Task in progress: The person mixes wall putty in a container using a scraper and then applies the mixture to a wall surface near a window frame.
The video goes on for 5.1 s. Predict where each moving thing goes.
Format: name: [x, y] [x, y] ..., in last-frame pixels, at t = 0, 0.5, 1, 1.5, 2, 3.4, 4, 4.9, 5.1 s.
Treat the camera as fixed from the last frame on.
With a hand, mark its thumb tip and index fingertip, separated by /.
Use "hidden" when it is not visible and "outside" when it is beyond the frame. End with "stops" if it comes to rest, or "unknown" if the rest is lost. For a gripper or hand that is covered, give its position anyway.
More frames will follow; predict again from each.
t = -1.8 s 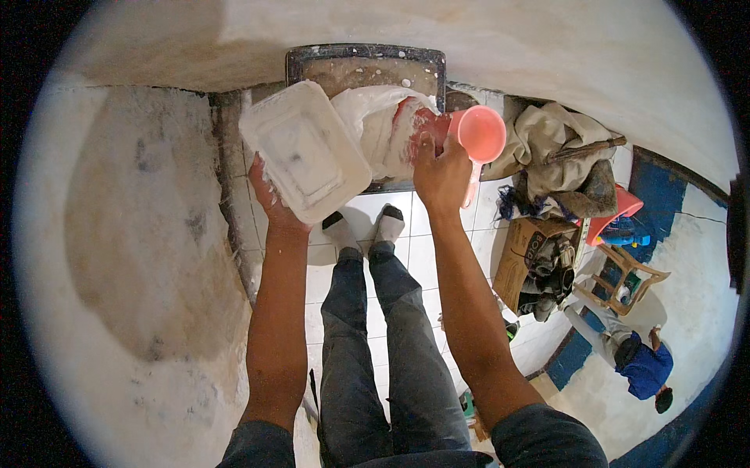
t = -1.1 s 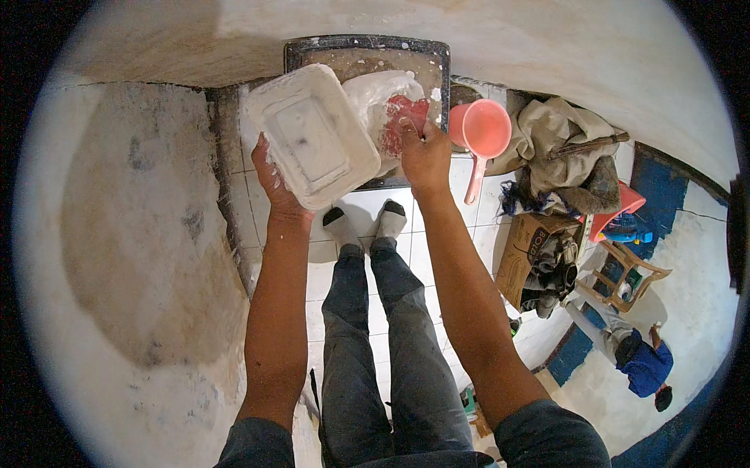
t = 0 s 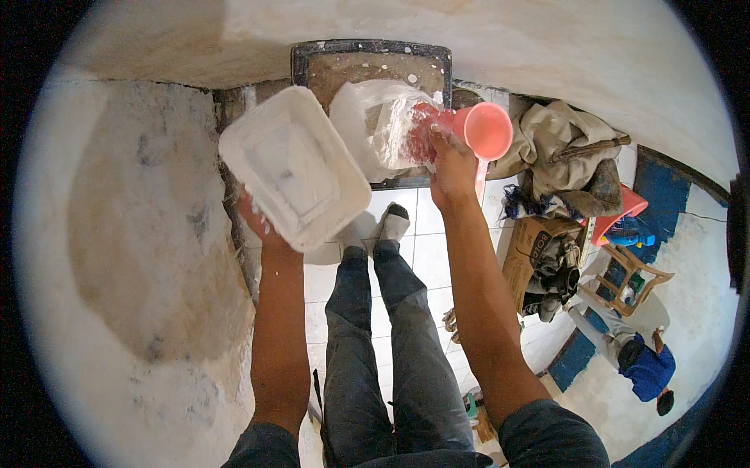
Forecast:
white rectangular plastic container: [294, 168] [332, 183] [429, 172] [430, 163] [447, 129] [473, 132] [470, 132] stops
red plastic scraper: [410, 131] [449, 153] [468, 176] [483, 152] [481, 107] [499, 101] [496, 104] [487, 100] [487, 99]
pink water dipper: [486, 132] [486, 132] [486, 132] [486, 132] [486, 135] [557, 186] [553, 186] [568, 183] [562, 184]
left hand: [239, 186]/[262, 156] [275, 195]/[303, 164] [372, 165]/[426, 141] [393, 162]/[410, 135] [414, 132]/[418, 114] [456, 152]/[455, 142] [455, 154]/[449, 143] [447, 152]/[442, 141] [445, 151]/[441, 141]
right hand: [432, 131]/[422, 127] [485, 158]/[471, 150] [477, 190]/[483, 202] [517, 161]/[510, 155] [446, 172]/[448, 175] [509, 242]/[505, 237] [505, 243]/[503, 236] [528, 237]/[519, 235] [521, 242]/[514, 238]

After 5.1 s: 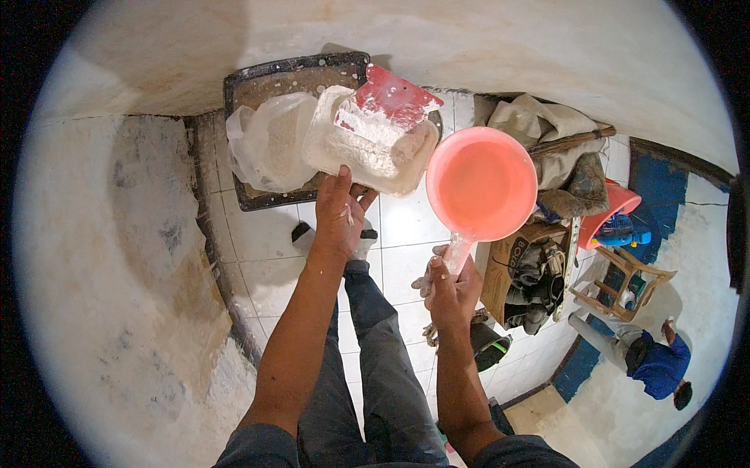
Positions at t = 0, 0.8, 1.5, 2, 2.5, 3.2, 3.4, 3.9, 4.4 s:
white rectangular plastic container: [370, 144] [371, 142] [373, 145] [371, 142] [367, 140] [365, 141] [358, 141] [360, 141] [351, 140]
pink water dipper: [482, 185] [466, 174] [478, 177] [479, 149] [471, 171] [472, 161] [448, 143] [438, 116] hidden
left hand: [343, 167]/[351, 157] [347, 164]/[353, 154] [350, 169]/[357, 158] [346, 166]/[352, 151] [344, 165]/[349, 150] [340, 166]/[348, 154] [330, 165]/[338, 150] [329, 161]/[340, 145] [309, 163]/[321, 143]
right hand: [438, 256]/[436, 251] [425, 249]/[429, 245] [431, 253]/[433, 251] [443, 203]/[442, 206] [434, 243]/[431, 240] [442, 222]/[441, 228] [425, 196]/[426, 202] [417, 164]/[420, 169] [419, 178]/[435, 171]

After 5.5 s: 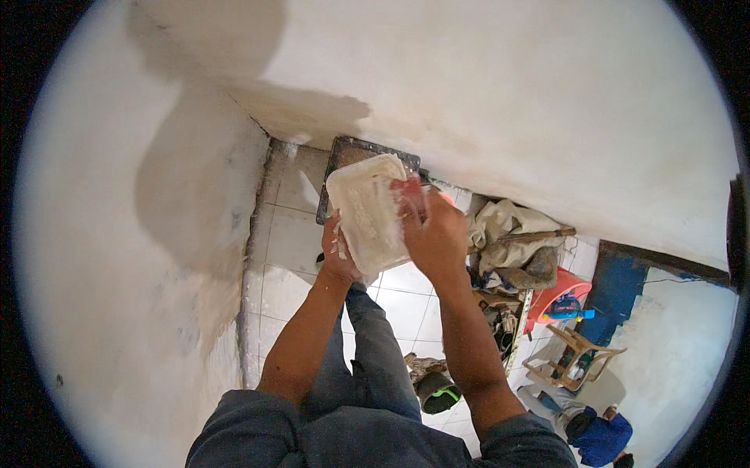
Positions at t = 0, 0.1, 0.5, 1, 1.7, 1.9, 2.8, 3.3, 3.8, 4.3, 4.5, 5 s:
white rectangular plastic container: [370, 214] [370, 211] [370, 214] [355, 233] [341, 219] [344, 213] [357, 234] [366, 239] [362, 232] [346, 237] [365, 177] [343, 235]
red plastic scraper: [405, 200] [410, 195] [393, 201] [369, 211] [346, 174] [347, 167] [397, 190] [401, 187] [413, 189] [355, 201] [287, 223] [369, 196]
left hand: [335, 211]/[365, 194] [331, 212]/[362, 193] [302, 212]/[369, 182] [273, 226]/[368, 184] [250, 205]/[357, 156] [254, 199]/[366, 151] [268, 211]/[373, 168] [273, 213]/[380, 174] [273, 209]/[372, 165] [278, 210]/[378, 169] [273, 201]/[376, 155] [273, 209]/[371, 160]
right hand: [401, 207]/[413, 207] [407, 201]/[420, 203] [399, 213]/[420, 208] [373, 238]/[399, 218] [379, 198]/[409, 176] [389, 187]/[418, 164] [401, 201]/[438, 203] [415, 191]/[444, 187] [424, 202]/[456, 207] [344, 226]/[386, 211] [289, 256]/[341, 246] [376, 234]/[410, 208]

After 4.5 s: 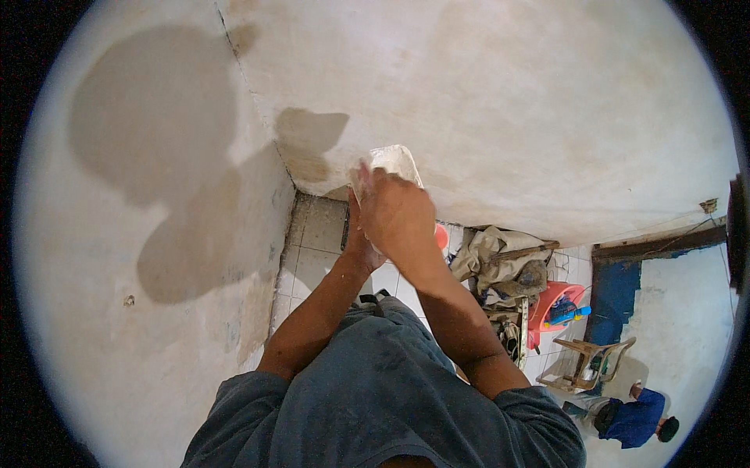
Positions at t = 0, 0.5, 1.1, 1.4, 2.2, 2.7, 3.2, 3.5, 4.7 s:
white rectangular plastic container: [384, 175] [377, 197] [365, 197] [364, 195] [367, 192] [371, 196] [375, 197] [380, 195] [382, 199]
red plastic scraper: [362, 179] [388, 169] [365, 175] [367, 168] [395, 160] [398, 166] [391, 170] stops
left hand: [346, 185]/[388, 168] [349, 184]/[387, 167] [334, 188]/[372, 166] [329, 186]/[371, 165] [326, 183]/[370, 164] [327, 186]/[371, 167] [334, 185]/[378, 163] [338, 183]/[385, 164] [346, 185]/[388, 165]
right hand: [363, 189]/[380, 189] [392, 179]/[402, 175] [371, 179]/[386, 179] [372, 174]/[389, 174] [400, 164]/[416, 171] [401, 170]/[417, 176] [396, 176]/[409, 180] [398, 171]/[413, 173] [396, 179]/[412, 180]

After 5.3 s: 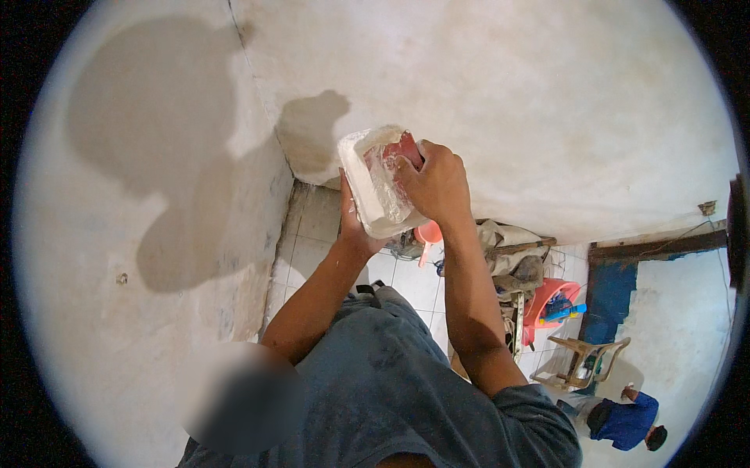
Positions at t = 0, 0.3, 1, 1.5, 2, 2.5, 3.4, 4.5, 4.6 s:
white rectangular plastic container: [382, 183] [381, 185] [382, 184] [388, 181] [384, 184] [377, 184] [374, 188] stops
red plastic scraper: [397, 158] [398, 160] [410, 157] [411, 159] [390, 158] [390, 154] [381, 157] [372, 159] [370, 162]
right hand: [401, 159]/[416, 166] [404, 165]/[419, 168] [414, 156]/[428, 166] [421, 159]/[432, 164] [394, 162]/[405, 162] [394, 159]/[408, 161] [387, 162]/[394, 156] [377, 165]/[392, 167] [375, 168]/[390, 170]

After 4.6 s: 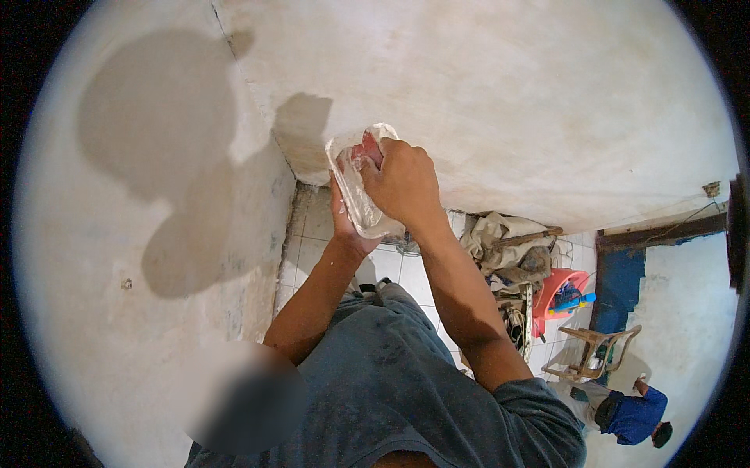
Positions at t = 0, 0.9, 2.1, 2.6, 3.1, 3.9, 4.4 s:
red plastic scraper: [363, 156] [360, 153] [386, 150] [400, 144] [379, 149] [370, 153] [380, 155]
right hand: [368, 161]/[384, 162] [367, 160]/[380, 157] [391, 153]/[407, 160] [402, 146]/[418, 154] [378, 152]/[393, 158] [373, 159]/[390, 163] [385, 158]/[402, 162]

